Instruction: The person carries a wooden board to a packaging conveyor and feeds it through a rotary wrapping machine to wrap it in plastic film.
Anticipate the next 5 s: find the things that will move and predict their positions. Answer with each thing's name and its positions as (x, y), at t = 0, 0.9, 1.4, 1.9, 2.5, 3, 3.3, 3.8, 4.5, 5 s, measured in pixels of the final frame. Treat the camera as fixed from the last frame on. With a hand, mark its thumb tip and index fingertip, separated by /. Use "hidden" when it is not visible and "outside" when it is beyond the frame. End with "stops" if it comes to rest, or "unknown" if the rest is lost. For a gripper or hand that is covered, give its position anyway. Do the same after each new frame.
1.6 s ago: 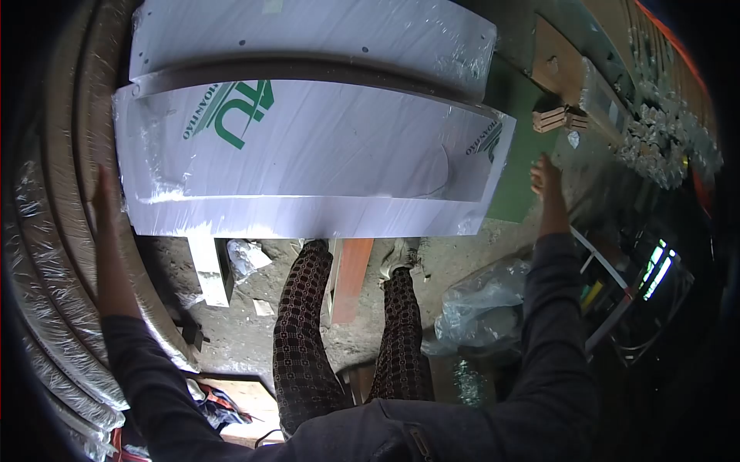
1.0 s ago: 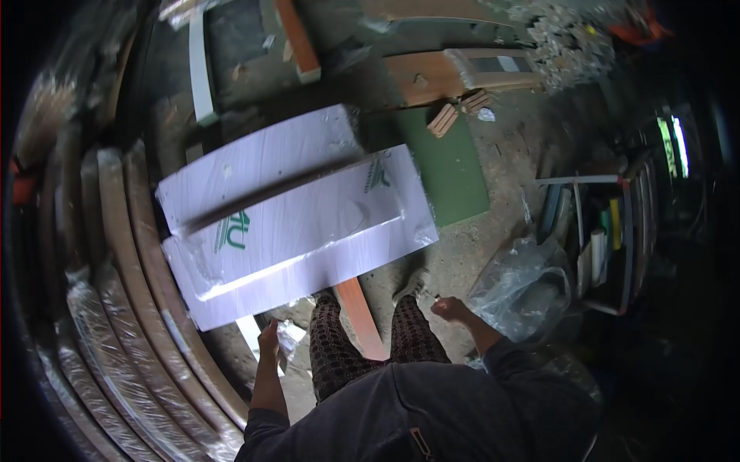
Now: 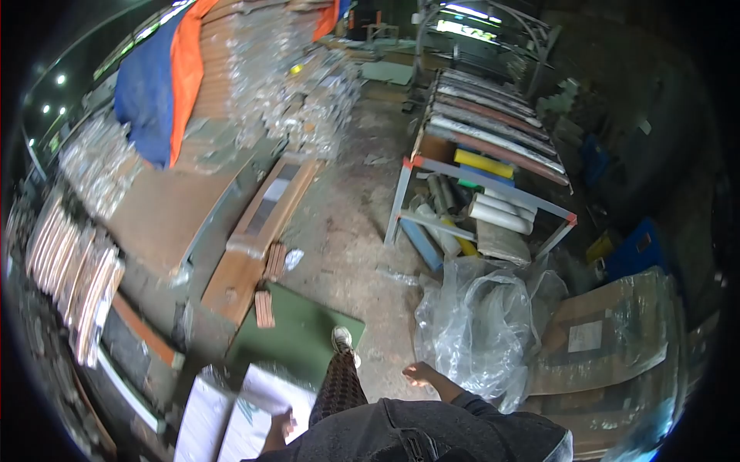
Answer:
left hand: (282, 403)/(289, 407) (320, 164)/(319, 172) (277, 180)/(280, 186) (335, 90)/(334, 94) (327, 113)/(328, 117) (358, 69)/(357, 71) (371, 63)/(369, 65) (357, 68)/(358, 69) (375, 51)/(375, 52) (364, 50)/(364, 51)
right hand: (399, 372)/(404, 377) (435, 140)/(434, 145) (388, 16)/(394, 2) (386, 12)/(390, 1) (387, 22)/(387, 21) (410, 84)/(413, 88) (416, 81)/(417, 83) (396, 51)/(397, 52) (413, 59)/(414, 59) (388, 42)/(389, 44)

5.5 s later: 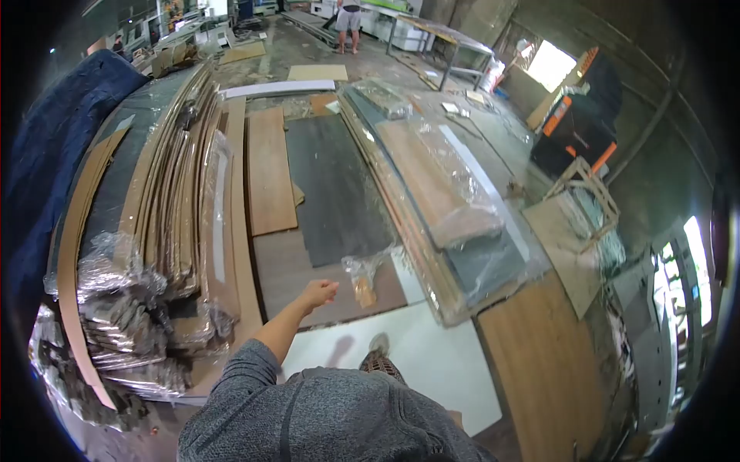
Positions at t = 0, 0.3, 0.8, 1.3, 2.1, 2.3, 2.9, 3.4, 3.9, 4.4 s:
left hand: (333, 288)/(331, 297) (301, 283)/(302, 291) (277, 224)/(279, 227) (311, 121)/(311, 128) (266, 92)/(267, 95) (271, 70)/(271, 74) (266, 81)/(269, 84) (264, 50)/(266, 52) (270, 58)/(272, 58) (269, 82)/(272, 84)
right hand: (441, 407)/(439, 411) (472, 301)/(472, 308) (409, 193)/(411, 197) (419, 166)/(422, 172) (344, 82)/(347, 86) (355, 95)/(359, 98) (310, 45)/(311, 48) (320, 57)/(321, 58) (304, 53)/(305, 56) (292, 78)/(295, 80)

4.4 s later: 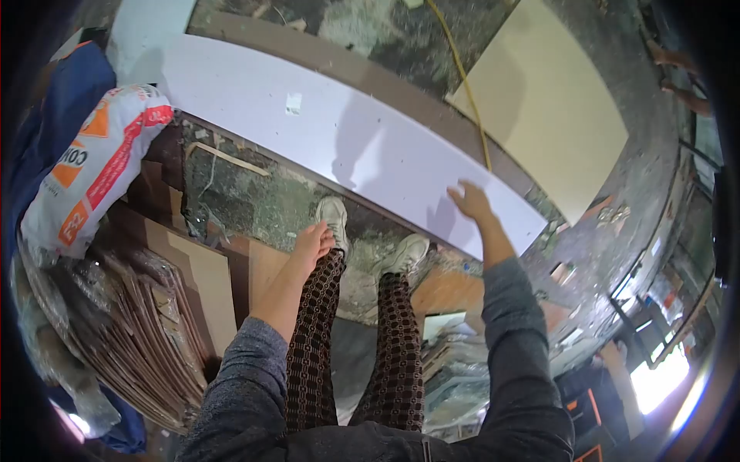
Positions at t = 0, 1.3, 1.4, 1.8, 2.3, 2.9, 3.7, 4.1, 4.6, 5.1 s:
long white wooden boards (thin stack): (364, 143) (383, 178) (385, 177) (385, 180) (384, 188) (388, 299) outside outside outside outside
left hand: (322, 221)/(330, 229) (357, 190)/(363, 201) (359, 189)/(363, 200) (360, 192)/(367, 199) (359, 201)/(367, 210) (364, 351)/(390, 356) (275, 385)/(341, 350) outside/(368, 444) outside outside
right hand: (448, 190)/(460, 182) (430, 167)/(443, 160) (430, 167)/(443, 160) (438, 167)/(446, 160) (430, 170)/(442, 165) (505, 350)/(529, 345) unknown

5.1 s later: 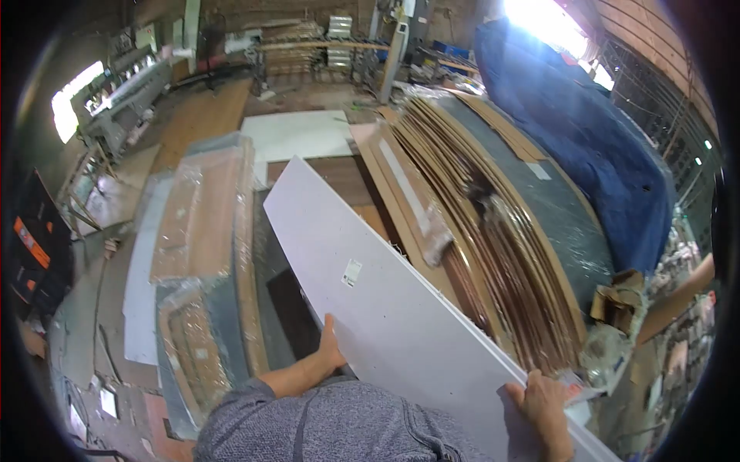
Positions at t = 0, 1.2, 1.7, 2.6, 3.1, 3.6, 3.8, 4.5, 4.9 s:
long white wooden boards (thin stack): (391, 323) (321, 105) (322, 73) (316, 59) (320, 45) (311, 46) stops
right hand: (506, 388)/(533, 389) (358, 92)/(373, 91) (348, 63)/(360, 63) (336, 45)/(345, 46) (335, 39)/(343, 41) (334, 37)/(340, 39) (335, 36)/(341, 38) (332, 38)/(338, 42) (328, 36)/(333, 40)

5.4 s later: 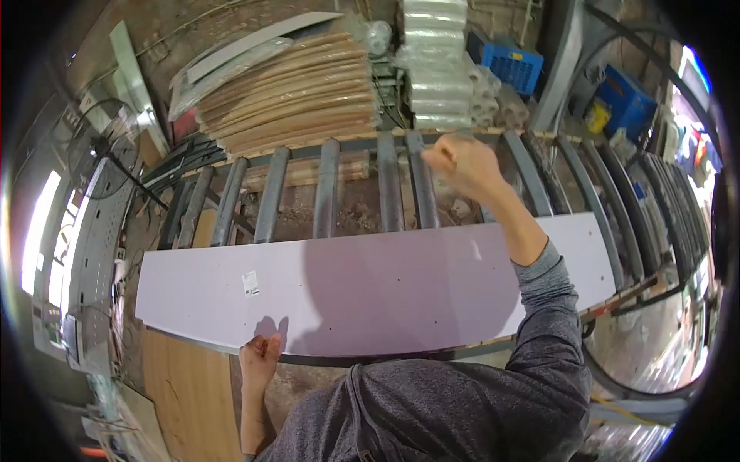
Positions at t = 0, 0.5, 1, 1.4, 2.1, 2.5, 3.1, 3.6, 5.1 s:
long white wooden boards (thin stack): (349, 296) (406, 302) (411, 299) (442, 293) (407, 284) (427, 285) (474, 282) (535, 272) (449, 280)
left hand: (277, 337)/(271, 349) (333, 266)/(323, 244) (371, 249)/(356, 235) (402, 246)/(386, 232) (449, 241)/(432, 238) (476, 238)/(460, 234) (316, 328)/(303, 332) (303, 334)/(299, 336) (310, 342)/(304, 347)
right hand: (426, 165)/(443, 168) (418, 362)/(435, 321) (425, 357)/(442, 317) (460, 349)/(477, 313) (619, 281)/(626, 275) (619, 261)/(624, 256) (636, 260)/(638, 256) (637, 265)/(639, 263) (603, 204)/(604, 201)

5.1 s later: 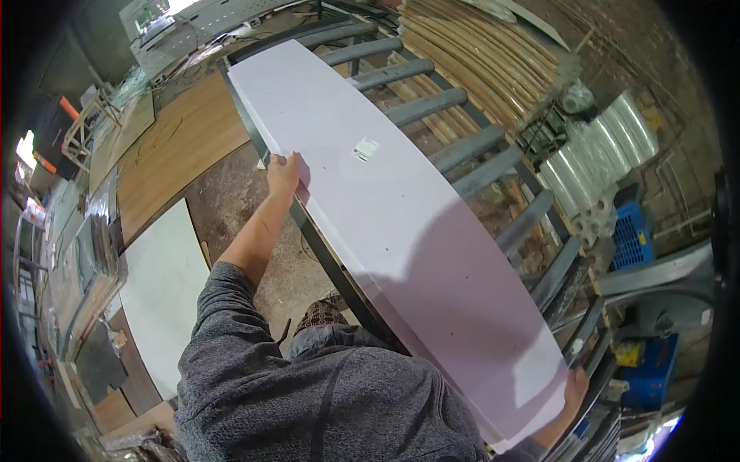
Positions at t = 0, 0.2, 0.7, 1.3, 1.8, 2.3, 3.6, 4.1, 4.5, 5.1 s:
long white wooden boards (thin stack): (419, 237) (417, 238) (397, 229) (396, 232) (441, 278) (478, 288) (412, 256) (436, 292) (464, 333) (494, 387)
left hand: (294, 154)/(287, 157) (293, 158)/(282, 160) (285, 134)/(263, 140) (292, 149)/(280, 143) (413, 167)/(419, 150) (475, 242)/(471, 228) (478, 244)/(463, 239) (485, 256)/(473, 246) (493, 266)/(480, 255) (527, 322)/(517, 311)
right hand: (569, 373)/(572, 373) (530, 271)/(535, 261) (416, 156)/(428, 166) (410, 166)/(420, 178) (519, 275)/(514, 291) (527, 297)/(520, 309) (525, 311)/(518, 322) (490, 377)/(515, 387) (456, 402)/(455, 404) (482, 438)/(472, 443)

